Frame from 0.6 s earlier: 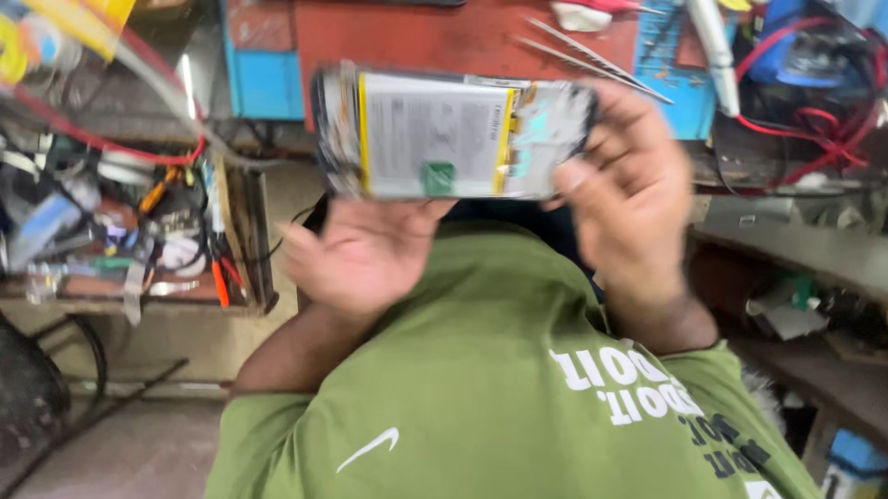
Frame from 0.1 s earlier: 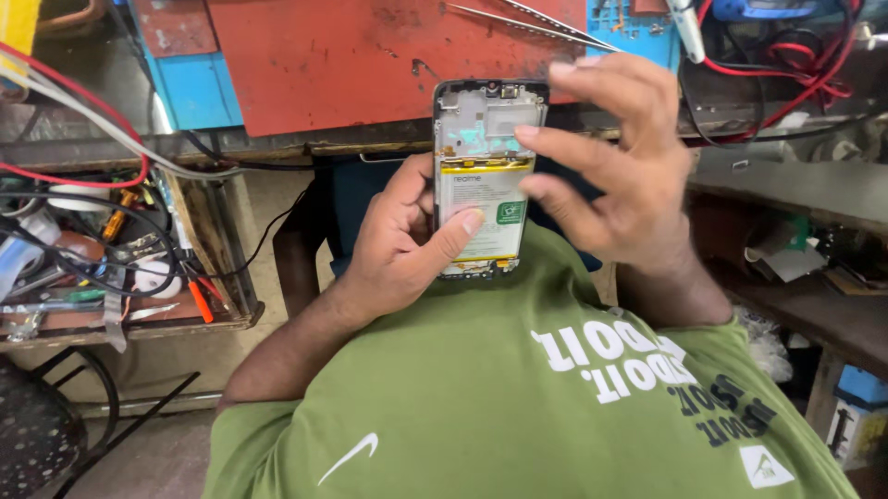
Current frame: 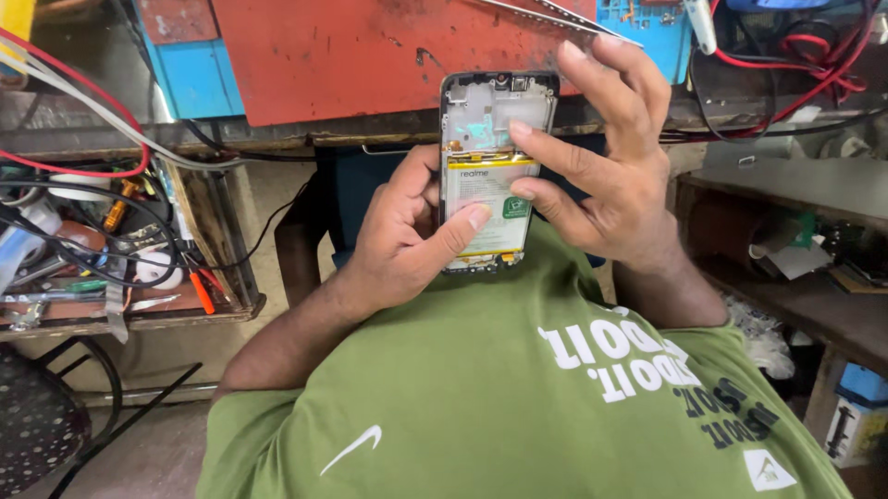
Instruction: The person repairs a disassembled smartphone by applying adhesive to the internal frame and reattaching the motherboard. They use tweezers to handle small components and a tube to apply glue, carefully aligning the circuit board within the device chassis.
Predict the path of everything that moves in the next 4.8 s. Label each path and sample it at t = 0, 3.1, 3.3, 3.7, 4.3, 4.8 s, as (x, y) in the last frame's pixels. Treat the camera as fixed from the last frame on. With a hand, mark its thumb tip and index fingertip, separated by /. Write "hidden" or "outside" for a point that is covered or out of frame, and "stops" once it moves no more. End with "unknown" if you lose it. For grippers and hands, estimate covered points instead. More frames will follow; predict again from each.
opened smartphone chassis with battery: (495, 172) (352, 171) (386, 160) (438, 141) (454, 144) (456, 150)
phone motherboard with copper shield: hidden hidden outside (537, 35) (528, 18) (528, 18)
left hand: (475, 217)/(479, 160) (371, 185)/(338, 118) (397, 173)/(371, 107) (441, 158)/(434, 91) (466, 177)/(436, 120) (466, 177)/(445, 122)

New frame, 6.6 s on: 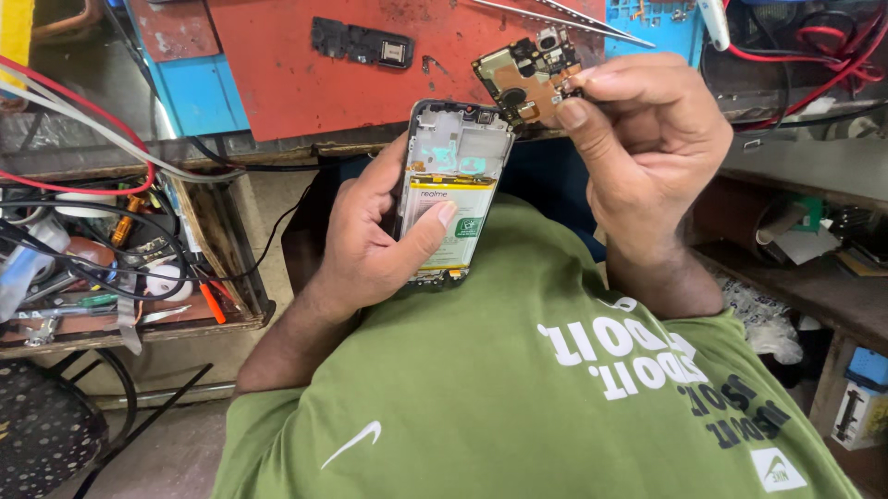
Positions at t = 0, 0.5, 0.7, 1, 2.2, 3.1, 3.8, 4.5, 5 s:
opened smartphone chassis with battery: (452, 195) (445, 186) (446, 185) (448, 186) (454, 200) (454, 210) (456, 216) (459, 210) (472, 203)
phone motherboard with copper shield: (531, 82) (510, 101) (502, 106) (494, 130) (454, 149) (455, 164) (459, 175) (459, 165) (469, 164)
left hand: (446, 213)/(440, 127) (442, 203)/(431, 126) (443, 202)/(433, 117) (448, 202)/(426, 105) (461, 212)/(432, 123) (434, 184)/(447, 146) (437, 186)/(452, 153) (427, 178)/(440, 150) (472, 176)/(462, 159)
right hand: (567, 101)/(602, 86) (556, 120)/(579, 101) (548, 124)/(569, 104) (546, 138)/(561, 105) (517, 136)/(520, 119) (507, 156)/(506, 138) (508, 168)/(525, 122) (507, 164)/(509, 132) (510, 156)/(500, 125)

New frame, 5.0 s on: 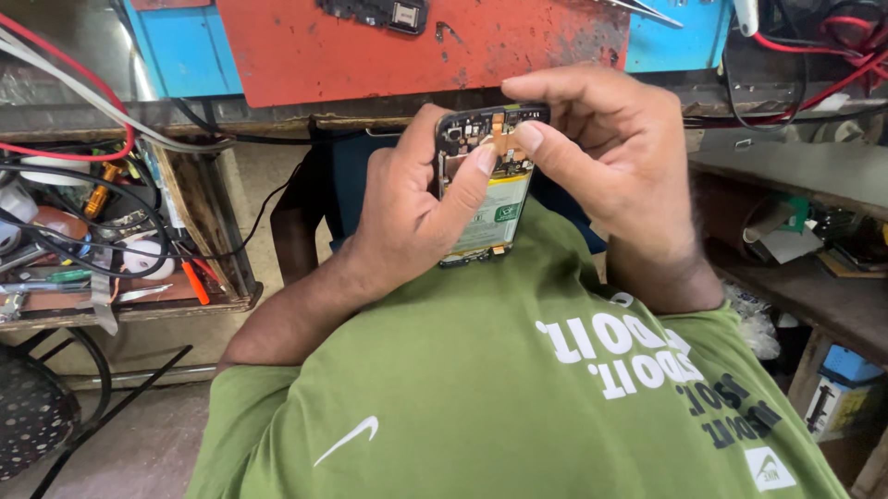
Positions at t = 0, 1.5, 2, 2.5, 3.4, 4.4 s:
left hand: (488, 156)/(478, 138) (476, 156)/(473, 144) (453, 185)/(469, 134) (464, 175)/(471, 138) (481, 183)/(481, 140) (461, 180)/(471, 133)
right hand: (532, 136)/(523, 101) (517, 142)/(525, 132) (520, 165)/(521, 126) (519, 166)/(520, 128) (504, 172)/(526, 133) (512, 170)/(524, 131)

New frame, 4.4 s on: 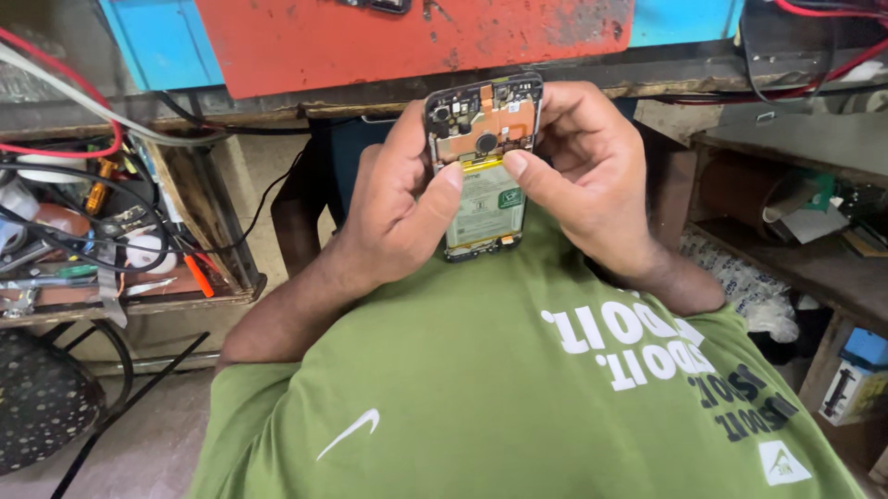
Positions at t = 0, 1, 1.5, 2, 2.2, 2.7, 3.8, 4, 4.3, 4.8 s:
opened smartphone chassis with battery: (484, 169) (464, 179) (454, 193) (445, 187) (450, 189) (454, 195) (451, 198) stops
phone motherboard with copper shield: (484, 119) (437, 126) (429, 144) (421, 138) (427, 143) (434, 156) (432, 158) (432, 159) (430, 157) (423, 153)
metal tweezers: hidden hidden outside outside (664, 89) (628, 118) (625, 115) (626, 120) (623, 131) (574, 205)
left hand: (457, 170)/(466, 120) (453, 132)/(443, 98) (451, 137)/(468, 94) (440, 133)/(455, 100) (447, 138)/(461, 100) (455, 151)/(465, 109) (454, 150)/(465, 106) (456, 148)/(464, 110) (454, 142)/(462, 113) (446, 138)/(456, 108)

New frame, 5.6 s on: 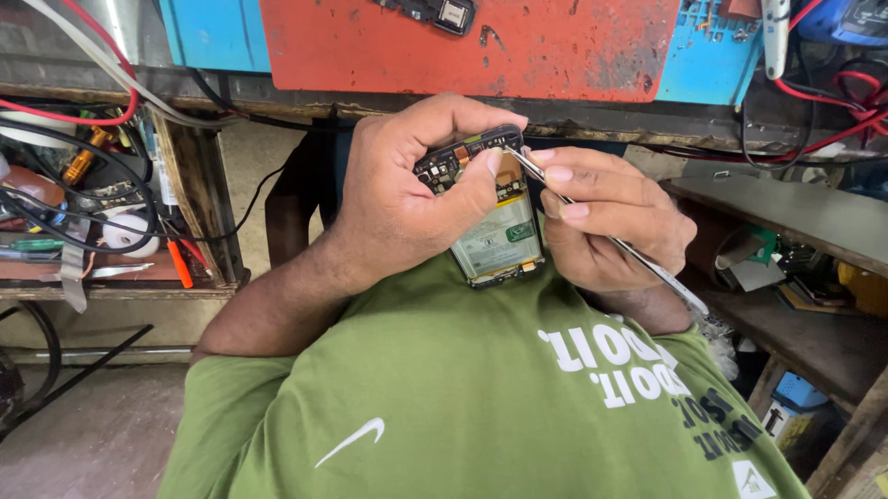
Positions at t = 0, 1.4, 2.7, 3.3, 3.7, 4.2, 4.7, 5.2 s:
metal tweezers: (605, 230) (607, 221) (606, 231) (604, 237) (604, 237) (595, 244) (613, 224) (641, 196)
right hand: (546, 192)/(579, 202) (545, 184)/(573, 192) (543, 195)/(572, 205) (539, 194)/(574, 209) (541, 195)/(574, 208) (532, 196)/(566, 214) (550, 193)/(579, 198) (567, 174)/(606, 170)

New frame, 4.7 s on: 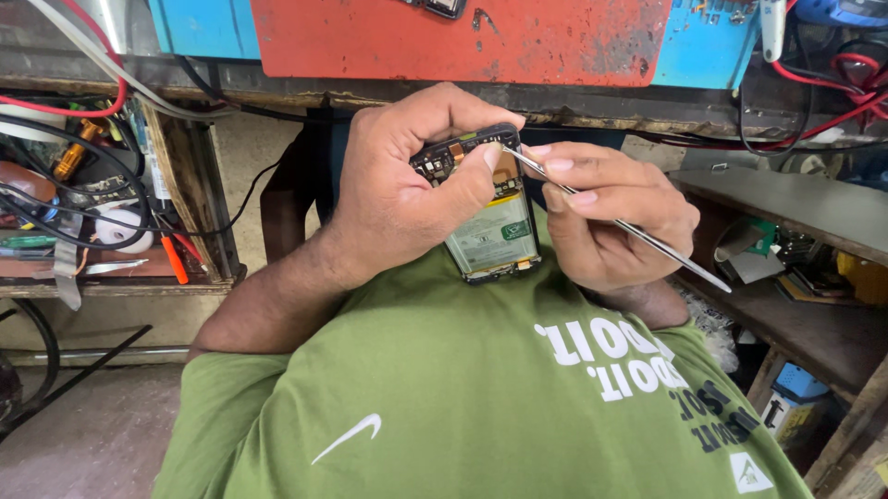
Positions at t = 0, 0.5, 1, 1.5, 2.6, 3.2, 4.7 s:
phone motherboard with copper shield: (466, 164) (469, 155) (462, 141) stops
metal tweezers: (613, 218) (642, 189) (642, 180) (638, 175) (630, 168) (647, 167) (588, 252)
left hand: (489, 153)/(502, 131) (489, 142)/(502, 121) (498, 131)/(497, 116) (496, 131)/(495, 114) (493, 135)/(494, 119) (498, 136)/(496, 119) (504, 148)/(494, 113)
right hand: (549, 187)/(579, 191) (566, 167)/(606, 163) (570, 166)/(615, 159) (564, 161)/(606, 152) (563, 156)/(605, 148) (576, 159)/(618, 150) (530, 218)/(565, 228)

